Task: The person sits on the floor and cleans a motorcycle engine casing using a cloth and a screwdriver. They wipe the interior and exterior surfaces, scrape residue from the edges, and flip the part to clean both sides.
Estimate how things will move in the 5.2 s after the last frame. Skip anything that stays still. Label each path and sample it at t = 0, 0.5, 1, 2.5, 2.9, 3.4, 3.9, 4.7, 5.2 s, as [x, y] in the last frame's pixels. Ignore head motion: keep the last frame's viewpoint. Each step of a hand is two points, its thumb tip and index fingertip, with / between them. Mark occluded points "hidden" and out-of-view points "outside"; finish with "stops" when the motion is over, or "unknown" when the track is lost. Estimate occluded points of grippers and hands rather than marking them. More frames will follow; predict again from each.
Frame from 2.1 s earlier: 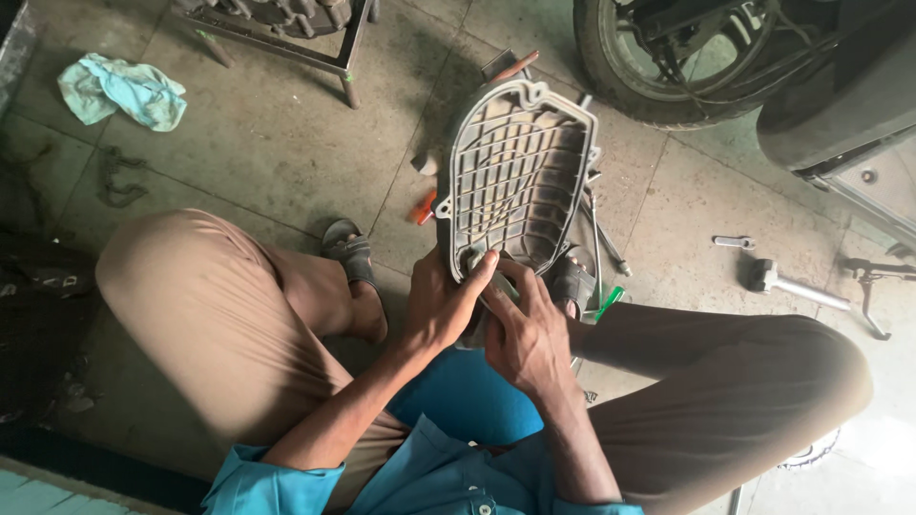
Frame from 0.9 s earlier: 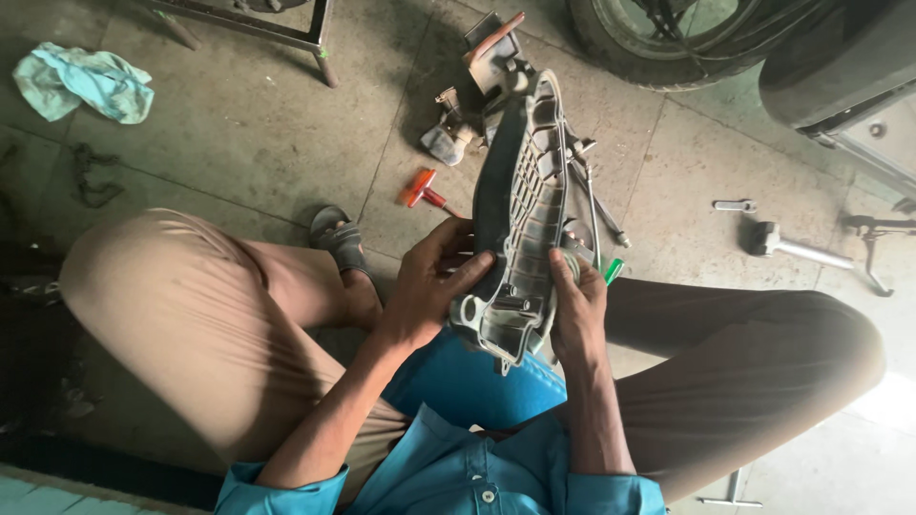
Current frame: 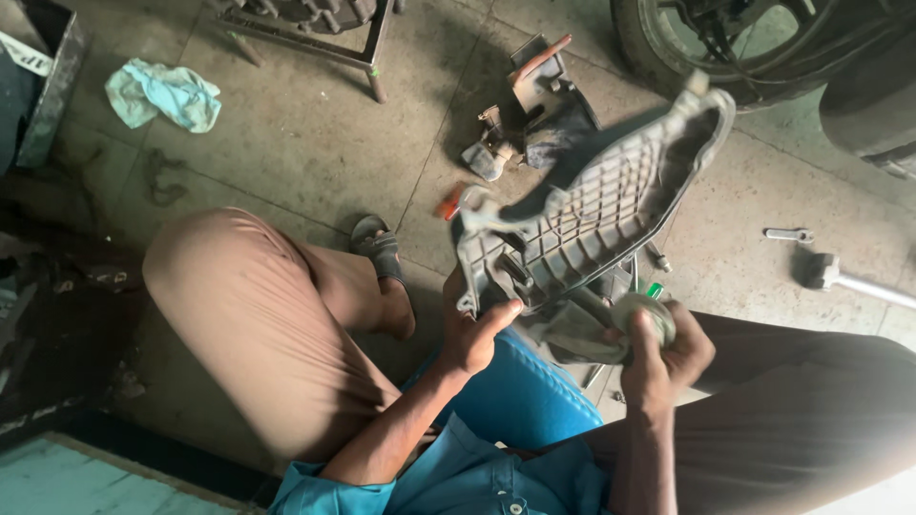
gray ribbed engine casing cover: [594, 207] [587, 236] [561, 229] [541, 271] [531, 285] [545, 264] [518, 238] [503, 226] [493, 222]
pale green cloth: [618, 326] [549, 318] [572, 282] [575, 333] [640, 357] [561, 393] [622, 337] [564, 353] [478, 323]
left hand: [511, 304]/[509, 266] [486, 292]/[494, 262] [477, 270]/[475, 247] [487, 319]/[496, 314] [469, 318]/[460, 290] [544, 373]/[531, 311] [511, 325]/[514, 292] [480, 295]/[477, 260] [454, 263]/[466, 265]
right hand: [631, 302]/[623, 307] [535, 322]/[535, 300] [558, 304]/[575, 278] [575, 346]/[578, 328] [660, 331]/[653, 330] [593, 323]/[560, 313] [625, 339]/[619, 313] [564, 337]/[565, 312] [507, 349]/[471, 311]

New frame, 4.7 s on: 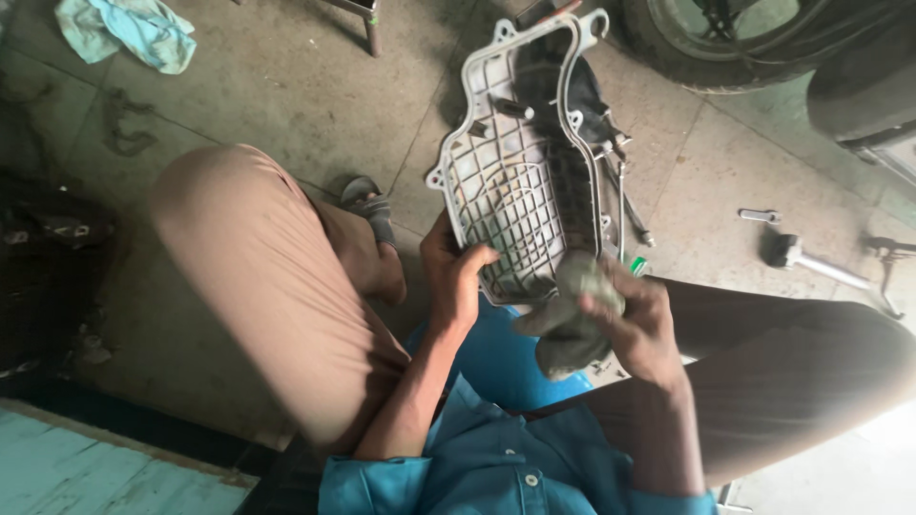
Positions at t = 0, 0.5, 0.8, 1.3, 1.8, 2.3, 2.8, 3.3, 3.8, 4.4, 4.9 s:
gray ribbed engine casing cover: [522, 172] [511, 166] [520, 154] [466, 134] [474, 176] [458, 183] [486, 214] [554, 243] [546, 258] [521, 244] [516, 211]
pale green cloth: [575, 312] [487, 276] [498, 284] [528, 292] [525, 280] [508, 298] [550, 291] [783, 244] [584, 340] [640, 212] [544, 330]
left hand: [491, 247]/[490, 208] [465, 209]/[475, 213] [460, 206]/[472, 221] [416, 192]/[434, 187] [425, 217]/[443, 228] [417, 226]/[433, 232] [447, 226]/[391, 219] [477, 225]/[471, 255] [464, 263]/[485, 275] [458, 253]/[487, 246] [407, 227]/[430, 201]
right hand: [578, 295]/[579, 269] [515, 306]/[481, 263] [504, 263]/[491, 231] [521, 334]/[487, 309] [536, 302]/[517, 259] [548, 300]/[529, 276] [547, 308]/[549, 285] [791, 245]/[838, 215] [510, 351]/[503, 325] [574, 232]/[589, 182] [561, 337]/[559, 323]

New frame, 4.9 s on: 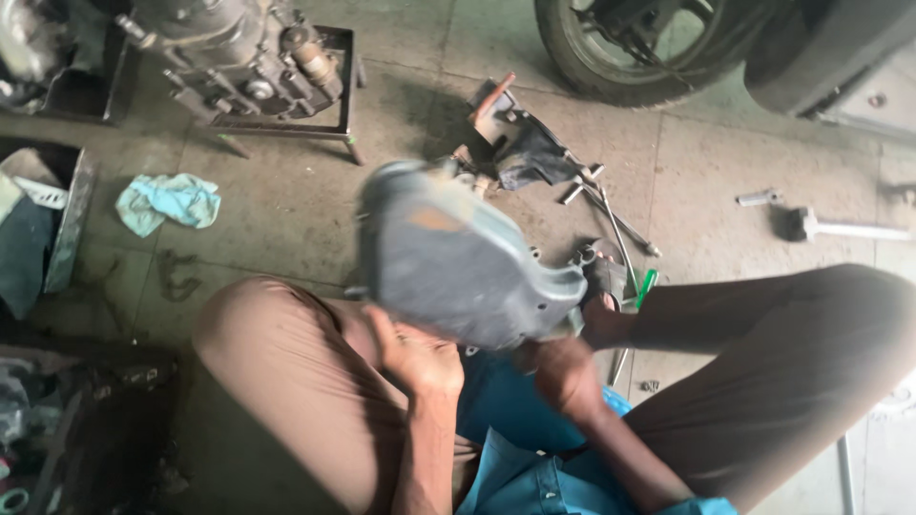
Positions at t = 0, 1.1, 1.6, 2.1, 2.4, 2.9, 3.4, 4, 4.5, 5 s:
gray ribbed engine casing cover: [458, 269] [488, 332] [489, 289] [444, 305] [447, 295] [447, 283] [455, 278] [533, 259] [470, 276] [476, 324]
pale green cloth: [532, 355] [523, 275] [474, 344] [506, 288] [555, 291] [513, 379] [608, 279] [509, 309] [498, 368] [480, 413]
left hand: [370, 312]/[391, 282] [425, 347]/[440, 328] [433, 355]/[426, 334] [379, 353]/[390, 315] [362, 344]/[379, 299] [365, 333]/[391, 294] [366, 331]/[381, 301] [469, 325]/[473, 335] [443, 338]/[426, 320] [553, 382]/[501, 370]
right hand: [551, 357]/[543, 345] [534, 277]/[523, 243] [506, 365]/[501, 339] [536, 327]/[527, 309] [557, 342]/[550, 319] [522, 398]/[513, 385] [602, 334]/[599, 311] [512, 329]/[506, 306] [517, 387]/[507, 374] [521, 342]/[502, 340]

